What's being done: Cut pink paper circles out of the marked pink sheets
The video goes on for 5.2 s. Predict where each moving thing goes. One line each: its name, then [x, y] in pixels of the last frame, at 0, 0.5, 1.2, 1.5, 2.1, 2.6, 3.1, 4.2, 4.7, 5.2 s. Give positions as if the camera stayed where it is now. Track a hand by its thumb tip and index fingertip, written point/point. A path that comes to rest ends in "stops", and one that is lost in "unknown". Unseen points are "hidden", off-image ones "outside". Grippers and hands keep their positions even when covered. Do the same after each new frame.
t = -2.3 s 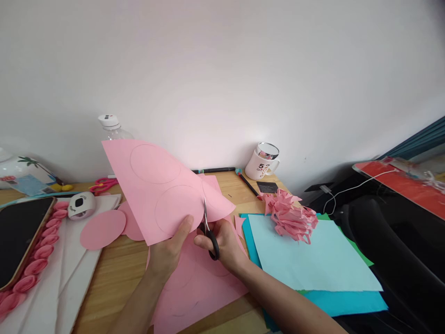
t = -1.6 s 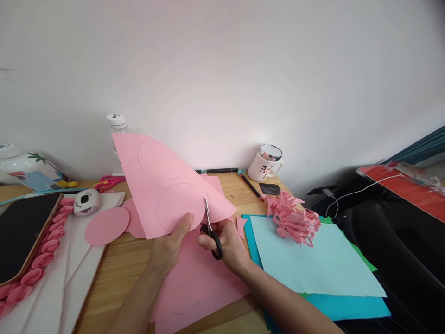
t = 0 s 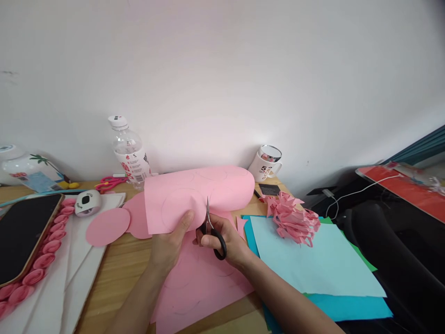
right hand: [200, 242]/[201, 233] [201, 243]/[204, 237] [198, 241]/[208, 235] [197, 240]/[208, 236] [198, 238]/[203, 236] [198, 244]/[204, 234] [197, 247]/[206, 235] [199, 241]/[208, 239] [197, 237]/[205, 236] [197, 238]/[205, 237]

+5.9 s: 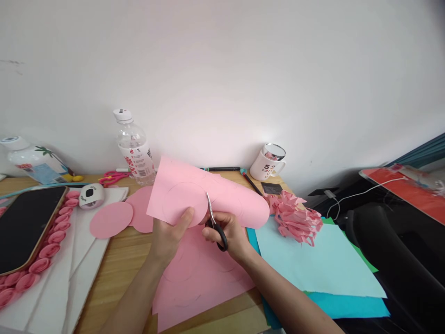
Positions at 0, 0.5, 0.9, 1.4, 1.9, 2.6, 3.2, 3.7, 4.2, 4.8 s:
black-handled scissors: [213, 223] [212, 223] [211, 224] [212, 223] [212, 223] [212, 223] [211, 212] [214, 194] [210, 205] [204, 208]
pink sheet marked with circles: [200, 193] [201, 192] [210, 193] [211, 188] [219, 182] [220, 182] [218, 174] [208, 144] [208, 154] [205, 162]
left hand: [192, 207]/[178, 190] [190, 207]/[177, 192] [191, 207]/[186, 206] [200, 212]/[193, 208] [200, 211]/[193, 210] [199, 211]/[194, 207] [197, 207]/[188, 207] [195, 183]/[186, 192] [191, 192]/[179, 195] [179, 190]/[167, 202]
right hand: [199, 235]/[200, 229] [198, 235]/[198, 229] [196, 233]/[198, 235] [197, 235]/[204, 229] [198, 234]/[206, 229] [199, 232]/[211, 233] [197, 223]/[207, 223] [199, 203]/[206, 206] [192, 215]/[197, 211] [186, 216]/[192, 219]

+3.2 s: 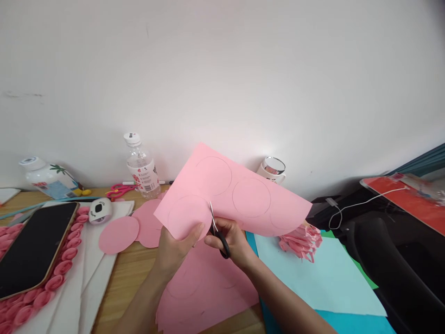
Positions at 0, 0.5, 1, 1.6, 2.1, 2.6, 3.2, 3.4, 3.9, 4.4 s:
black-handled scissors: [216, 231] [219, 217] [215, 227] [209, 230] [205, 231] stops
pink sheet marked with circles: [221, 193] [213, 168] [212, 177] [209, 183] [213, 191] [205, 186] [204, 187] stops
left hand: [203, 226]/[193, 225] [201, 206]/[193, 214] [197, 215]/[186, 216] [186, 212]/[175, 223] [194, 217]/[188, 224] [195, 220]/[191, 217] [194, 224]/[187, 220] [193, 225]/[185, 224] [189, 221]/[180, 227] [188, 221]/[176, 229]
right hand: [203, 244]/[212, 241] [205, 227]/[211, 228] [199, 238]/[203, 232] [194, 239]/[198, 240] [187, 241]/[193, 233] [188, 243]/[195, 237] [188, 250]/[197, 239] [186, 248]/[197, 239] [187, 241]/[193, 237] [188, 240]/[195, 242]

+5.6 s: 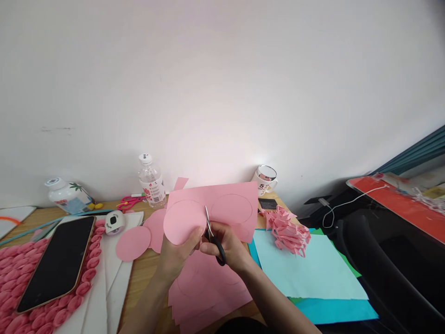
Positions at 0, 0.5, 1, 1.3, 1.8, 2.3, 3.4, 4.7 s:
left hand: [201, 226]/[198, 226] [200, 227]/[196, 238] [200, 229]/[190, 242] [200, 228]/[190, 241] [199, 226]/[190, 243] [204, 229]/[194, 240] [199, 231]/[187, 241] [199, 230]/[191, 249]
right hand: [198, 252]/[202, 244] [196, 249]/[200, 246] [198, 245]/[204, 246] [200, 244]/[207, 247] [197, 245]/[203, 247] [199, 248]/[202, 245] [199, 248]/[207, 247] [201, 260]/[209, 246]

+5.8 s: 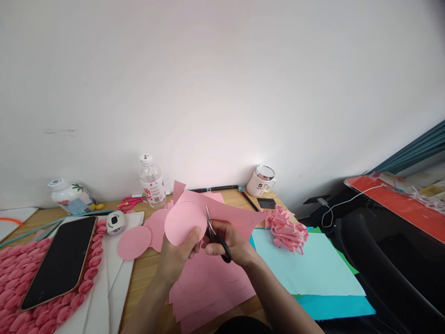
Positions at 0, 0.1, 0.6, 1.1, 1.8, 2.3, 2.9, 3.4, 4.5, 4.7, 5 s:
right hand: [205, 256]/[209, 243] [205, 256]/[209, 243] [202, 255]/[206, 245] [202, 256]/[207, 244] [202, 252]/[207, 244] [201, 250]/[210, 246] [202, 249]/[211, 247] [203, 250]/[213, 242] [204, 247]/[211, 243] [203, 246]/[209, 243] [205, 253]/[211, 242]

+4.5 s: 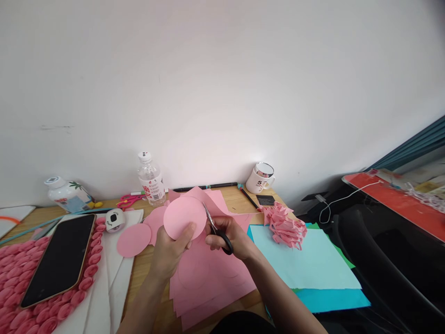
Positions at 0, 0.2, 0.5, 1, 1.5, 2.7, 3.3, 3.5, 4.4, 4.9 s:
black-handled scissors: [215, 229] [214, 229] [213, 230] [214, 231] [214, 231] [213, 236] [217, 239] [220, 240] [223, 231] [222, 227]
pink sheet marked with circles: [198, 207] [198, 207] [198, 208] [199, 209] [199, 209] [198, 214] [202, 217] [204, 218] [206, 212] [206, 209]
left hand: [198, 229]/[186, 238] [198, 226]/[189, 237] [201, 232]/[188, 239] [201, 232]/[190, 239] [203, 234]/[190, 239] [197, 227]/[190, 246] [206, 239]/[193, 241] [208, 239]/[197, 241] [211, 234]/[198, 235] [210, 228]/[198, 230]
right hand: [203, 244]/[211, 240] [202, 243]/[209, 240] [205, 250]/[210, 239] [205, 254]/[210, 239] [203, 253]/[212, 239] [200, 252]/[210, 248] [208, 264]/[214, 245] [211, 266]/[215, 246] [214, 251]/[219, 240] [214, 243]/[219, 239]

